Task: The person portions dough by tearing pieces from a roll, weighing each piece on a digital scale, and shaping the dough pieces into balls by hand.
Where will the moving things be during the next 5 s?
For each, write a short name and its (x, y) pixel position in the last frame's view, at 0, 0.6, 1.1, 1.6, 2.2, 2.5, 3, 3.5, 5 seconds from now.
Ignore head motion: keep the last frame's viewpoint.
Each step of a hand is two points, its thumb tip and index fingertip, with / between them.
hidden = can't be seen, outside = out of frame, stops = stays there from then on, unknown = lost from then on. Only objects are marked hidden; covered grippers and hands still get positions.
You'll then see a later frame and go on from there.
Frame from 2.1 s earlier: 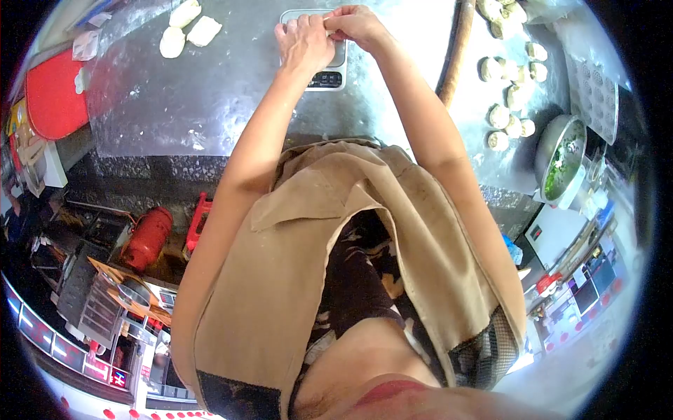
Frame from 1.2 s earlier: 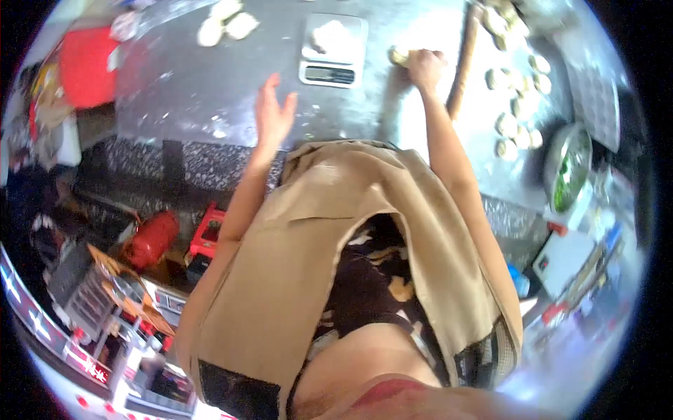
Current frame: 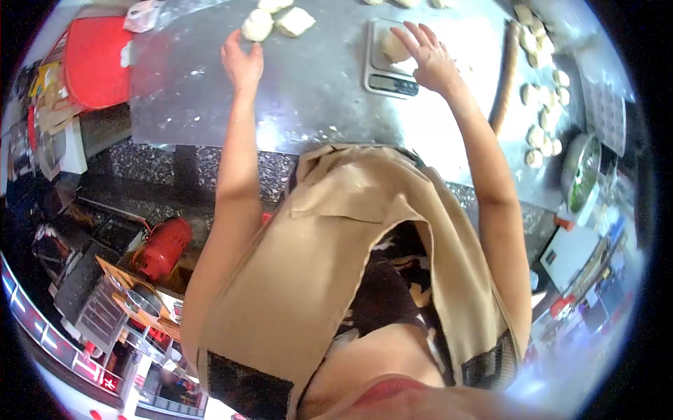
squarish dough piece: (396, 46) (322, 51) stops
rounded dough piece: (257, 25) (282, 28) (394, 46) (398, 49) (403, 47) (400, 47) (411, 46) (396, 34) (347, 9)
left hand: (257, 43)/(237, 31) (302, 36)/(278, 19) (392, 49)/(389, 19) (326, 59)/(315, 36) (402, 61)/(407, 28) (399, 55)/(403, 26) (411, 56)/(411, 34) (400, 38)/(393, 23) (282, 12)/outside
right hand: (424, 61)/(395, 30) (367, 26)/outside (511, 97)/(513, 95) (484, 73)/(486, 70) (418, 46)/(419, 37) (408, 39)/(406, 36) (415, 39)/(413, 40) (479, 32)/(473, 29) (472, 76)/(477, 79)

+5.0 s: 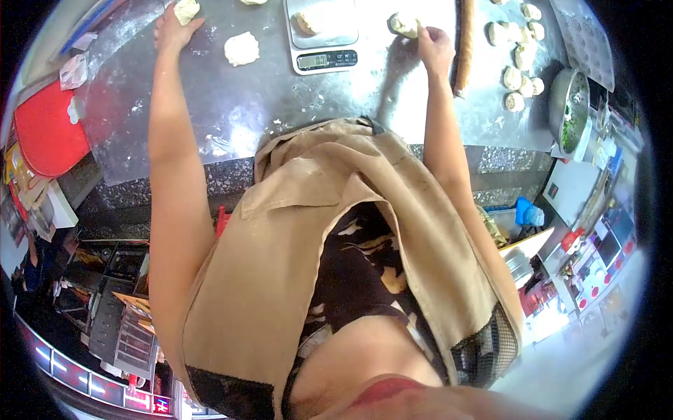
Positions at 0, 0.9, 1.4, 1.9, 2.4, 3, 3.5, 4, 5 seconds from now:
rectangular dough piece: (313, 20) (313, 20) (319, 19) (322, 17) (346, 16) (314, 20) (313, 25) (254, 15) (150, 48)
oblong dough piece: (186, 10) (269, 39) (274, 92) stops
left hand: (195, 20)/(169, 9) (278, 41)/(271, 28) (309, 46)/(302, 12) (323, 28)/outside (328, 20)/(333, 5) (229, 57)/(204, 42) (322, 4)/outside (263, 21)/outside (249, 32)/(234, 16)
right hand: (420, 26)/(427, 29) (358, 6)/(361, 2) (363, 15)/(367, 10) (326, 20)/(329, 19) (361, 18)/(354, 15) (417, 23)/(423, 19) (456, 42)/(465, 38) (419, 30)/(425, 23) (434, 38)/(436, 33)

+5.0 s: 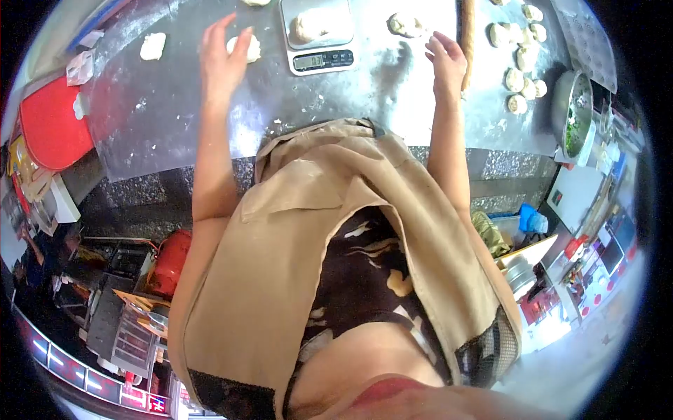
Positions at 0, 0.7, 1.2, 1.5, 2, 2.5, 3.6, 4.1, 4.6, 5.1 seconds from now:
oblong dough piece: (314, 25) (314, 25) (314, 25) (323, 22) (324, 20) (336, 20) (311, 25) stops
left hand: (248, 31)/(234, 16) (258, 46)/(249, 29) (294, 33)/(292, 14) (316, 36)/(317, 10) (324, 30)/(324, 3) (329, 32)/(336, 5) (286, 44)/(276, 20) (266, 46)/(256, 28) (272, 45)/(265, 26) (281, 44)/(275, 27)
right hand: (433, 38)/(435, 32) (524, 362)/(502, 336) (502, 158)/(472, 113) (348, 20)/(350, 18) (326, 23)/(330, 24) (369, 22)/(358, 19) (442, 23)/(444, 23) (411, 13)/(420, 19) (414, 20)/(423, 24) (418, 22)/(434, 23)

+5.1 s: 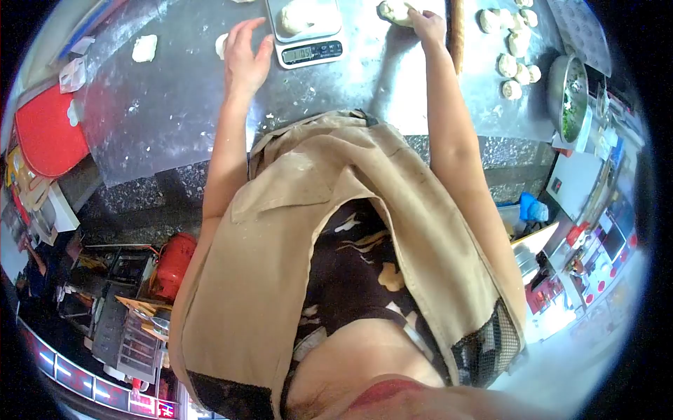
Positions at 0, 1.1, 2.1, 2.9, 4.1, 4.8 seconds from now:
oblong dough piece: (298, 18) (173, 62) (178, 63) stops
lump of dough scraps: (396, 13) (300, 11) (300, 11) (311, 2) (554, 124) (580, 202)
left hand: (269, 38)/(262, 21) (185, 69)/(165, 63) (245, 29)/(233, 16) (296, 1)/outside (549, 159)/(557, 39) (598, 235)/(621, 180)
right hand: (406, 10)/(423, 11) (404, 4)/outside (374, 6)/outside outside (597, 127)/(578, 77) (565, 217)/(577, 155)

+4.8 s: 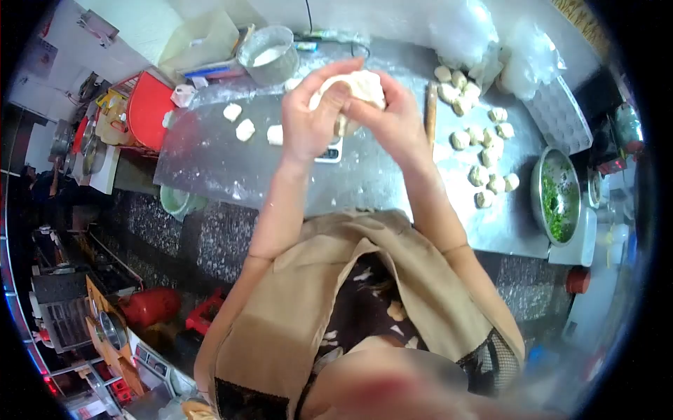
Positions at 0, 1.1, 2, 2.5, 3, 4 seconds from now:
lump of dough scraps: (350, 91) (313, 88) (327, 111) (338, 102) (365, 134) (180, 134)
left hand: (345, 82)/(350, 64) (315, 120)/(306, 70) (319, 79)/(331, 97) (300, 83)/(331, 81) (382, 132)/(365, 98) (176, 126)/(174, 114)
right hand: (345, 102)/(348, 84) (337, 113)/(343, 71) (419, 69)/(398, 55) (342, 123)/(350, 96) (387, 109)/(349, 110) (185, 120)/(186, 117)

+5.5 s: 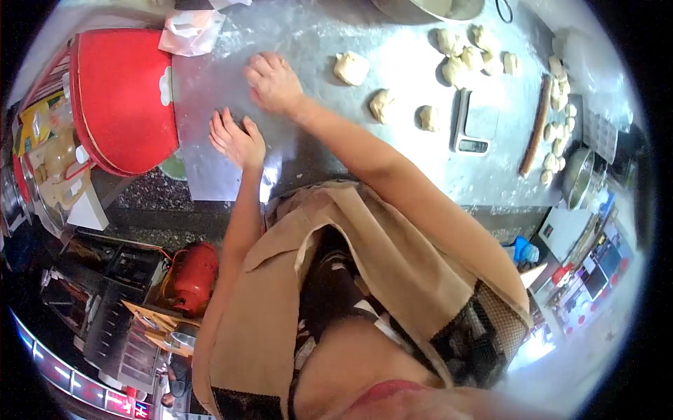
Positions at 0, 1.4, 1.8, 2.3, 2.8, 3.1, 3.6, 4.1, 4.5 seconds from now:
rectangular dough piece: (351, 68) (510, 341) (520, 343) (517, 334) (508, 346) (507, 336) (512, 341) (519, 313) (511, 303)
left hand: (248, 119)/(227, 109) (481, 385)/(540, 329) (512, 385)/(551, 352) (524, 345)/(546, 340) (489, 367)/(480, 394) (515, 327)/(541, 336) (517, 322)/(537, 333) (528, 331)/(545, 317) (521, 319)/(538, 288)
right hand: (257, 85)/(252, 69) (528, 325)/(534, 300) (516, 317)/(542, 287) (532, 313)/(545, 302) (523, 322)/(534, 319) (520, 308)/(536, 319) (541, 323)/(556, 320) (533, 296)/(533, 276) (535, 274)/(538, 253)

